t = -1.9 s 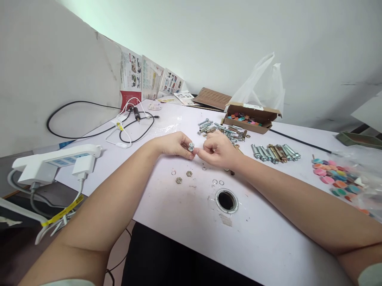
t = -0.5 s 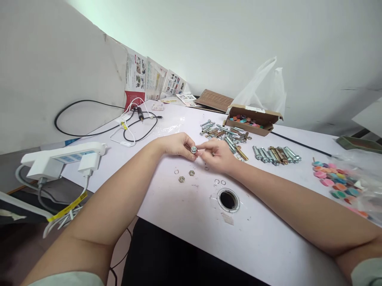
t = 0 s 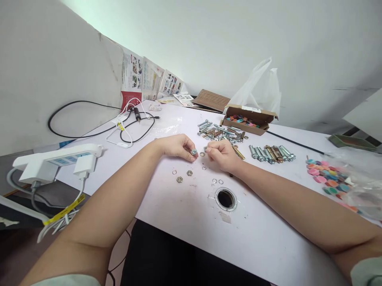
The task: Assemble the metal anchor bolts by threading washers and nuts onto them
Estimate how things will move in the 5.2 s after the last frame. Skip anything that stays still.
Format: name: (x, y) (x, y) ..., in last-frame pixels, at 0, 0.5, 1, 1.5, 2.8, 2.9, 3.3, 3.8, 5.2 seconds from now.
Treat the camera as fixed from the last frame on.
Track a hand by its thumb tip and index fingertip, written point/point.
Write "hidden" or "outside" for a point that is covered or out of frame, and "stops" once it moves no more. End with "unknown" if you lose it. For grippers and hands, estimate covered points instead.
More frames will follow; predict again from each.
silver anchor bolt with nut: (194, 153) (195, 150) (198, 141) (265, 149) hidden hidden hidden hidden hidden
silver threaded bolt: hidden hidden hidden hidden (205, 134) (202, 137) (199, 139) (197, 144) (196, 144)
left hand: (194, 162)/(195, 159) (195, 159)/(192, 158) (202, 148)/(202, 138) (200, 145)/(197, 142) (197, 149)/(198, 142) (199, 150)/(200, 143) (199, 148)/(197, 147) (197, 152)/(195, 150) (199, 153)/(197, 153)
right hand: (203, 151)/(202, 158) (194, 153)/(191, 149) (207, 140)/(206, 140) (264, 144)/(265, 145) (208, 134)/(209, 136) (202, 137)/(204, 140) (203, 141)/(200, 140) (202, 154)/(203, 154) (211, 156)/(222, 158)

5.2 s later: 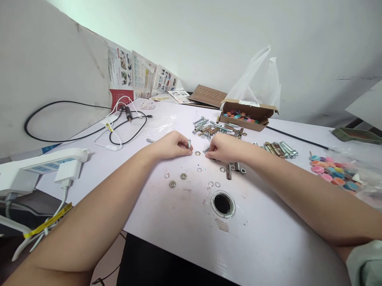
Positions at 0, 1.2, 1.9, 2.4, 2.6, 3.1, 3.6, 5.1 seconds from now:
bronze anchor sleeve: (229, 172) (229, 172) (229, 172) (229, 172) (229, 172) (233, 174) (193, 136) (192, 151)
flat metal washer: hidden (189, 149) (190, 149) (191, 136) (194, 131) hidden hidden hidden
left hand: (193, 155)/(192, 154) (191, 156)/(190, 153) (191, 156)/(190, 154) (194, 145)/(196, 139) (196, 138)/(196, 129) (184, 154)/(191, 145) (199, 154)/(197, 155) (185, 151)/(188, 150)
right hand: (206, 157)/(218, 158) (206, 153)/(214, 155) (194, 144)/(194, 140) (194, 135)/(190, 137) (206, 133)/(213, 138) (220, 178)/(239, 168) (197, 132)/(195, 137) (192, 144)/(190, 144)

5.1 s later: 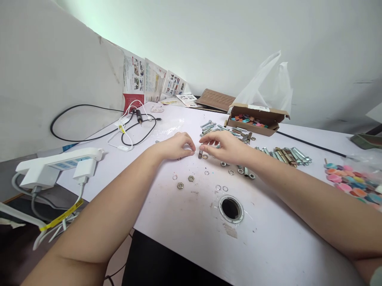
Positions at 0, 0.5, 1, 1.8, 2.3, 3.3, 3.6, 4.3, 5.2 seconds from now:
flat metal washer: hidden (201, 136) (202, 146) (202, 150) stops
left hand: (193, 154)/(196, 152) (200, 140)/(200, 137) (204, 147)/(205, 146) (204, 152)/(207, 146) (206, 158)/(202, 157) stops
right hand: (201, 147)/(199, 147) (207, 153)/(206, 150) (202, 156)/(200, 153) (212, 157)/(218, 158) (199, 142)/(211, 149) (208, 145)/(202, 143) (203, 150)/(201, 149) (210, 146)/(216, 156) (212, 146)/(205, 146)

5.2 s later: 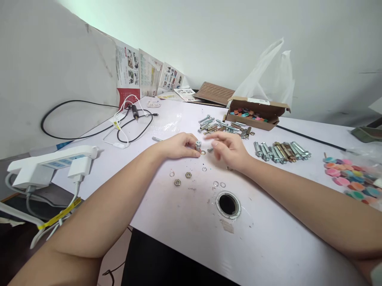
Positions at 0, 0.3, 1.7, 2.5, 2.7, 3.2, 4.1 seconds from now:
silver threaded bolt: (198, 146) (198, 145) (229, 125) (269, 147) (269, 147) hidden hidden
flat metal washer: (198, 146) (198, 144) (221, 122) hidden hidden hidden hidden
silver hex nut: (198, 144) (199, 143) (219, 121) hidden hidden hidden hidden
long silver anchor bolt with nut: hidden hidden hidden hidden hidden (230, 142) (213, 140)
left hand: (202, 156)/(201, 154) (201, 157)/(201, 154) (205, 148)/(205, 141) (202, 146)/(200, 144) (203, 145)/(201, 145) (201, 142)/(199, 145) (201, 145)/(203, 134)
right hand: (209, 142)/(203, 142) (211, 141)/(212, 155) (232, 120)/(245, 131) (257, 131)/(273, 139) (247, 126)/(262, 136) (227, 143)/(246, 147) (223, 143)/(232, 147)

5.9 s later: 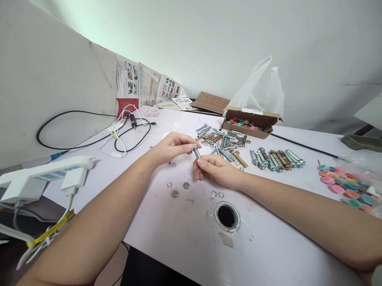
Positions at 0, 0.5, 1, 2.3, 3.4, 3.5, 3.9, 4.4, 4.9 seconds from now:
long silver anchor bolt with nut: (197, 153) (197, 151) (200, 145) (200, 146) (198, 150) stops
left hand: (198, 148)/(201, 148) (197, 144)/(199, 147) (194, 144)/(198, 141) (193, 137)/(190, 147) (194, 141)/(187, 154) (194, 144)/(188, 153) (192, 140)/(186, 157) (193, 140)/(187, 153) (194, 142)/(192, 145)
right hand: (197, 160)/(196, 175) (198, 157)/(196, 170) (207, 146)/(206, 159) (210, 144)/(208, 160) (206, 146)/(207, 163) stops

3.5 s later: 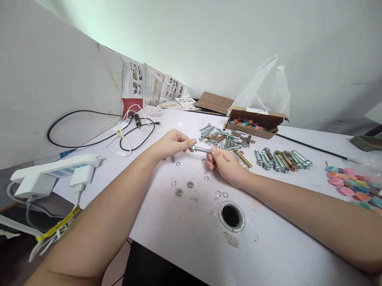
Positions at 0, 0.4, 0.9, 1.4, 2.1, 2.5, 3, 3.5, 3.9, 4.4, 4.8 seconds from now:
long silver anchor bolt with nut: (202, 149) (201, 149) (201, 149) (201, 149) (203, 148) (269, 136) (274, 158) hidden hidden hidden hidden
short silver bolt: hidden hidden hidden hidden hidden hidden hidden hidden (237, 160) (209, 161) (200, 158)
left hand: (198, 143)/(192, 152) (197, 139)/(190, 156) (197, 139)/(191, 152) (198, 141)/(196, 144) (195, 133)/(193, 149) (198, 137)/(194, 153) (198, 141)/(193, 154) (199, 143)/(193, 154) (199, 145)/(193, 154) (209, 164)/(212, 156) (203, 170)/(203, 168)
right hand: (210, 146)/(210, 162) (210, 147)/(208, 162) (210, 147)/(208, 161) (209, 147)/(208, 162) (212, 143)/(210, 158) (275, 129)/(293, 140) (262, 145)/(282, 149) (227, 164)/(245, 166) (240, 171)/(248, 171) (216, 164)/(218, 167) (218, 156)/(223, 157)

